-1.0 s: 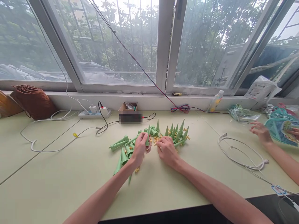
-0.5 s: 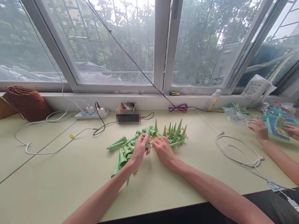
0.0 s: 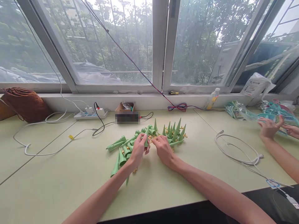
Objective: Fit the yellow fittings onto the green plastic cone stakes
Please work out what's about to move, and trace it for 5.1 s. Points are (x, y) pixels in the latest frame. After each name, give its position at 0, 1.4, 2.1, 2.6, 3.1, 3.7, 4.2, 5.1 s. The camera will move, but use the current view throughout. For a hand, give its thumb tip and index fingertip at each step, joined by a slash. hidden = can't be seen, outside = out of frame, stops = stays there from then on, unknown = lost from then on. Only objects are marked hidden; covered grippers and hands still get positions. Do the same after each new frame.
left hand: (149, 135)/(147, 139) (150, 135)/(148, 140) (153, 137)/(151, 142) (154, 138)/(152, 142) (155, 139)/(153, 143) stops
right hand: (156, 142)/(151, 145) (155, 144)/(150, 143) (153, 145)/(151, 147) stops

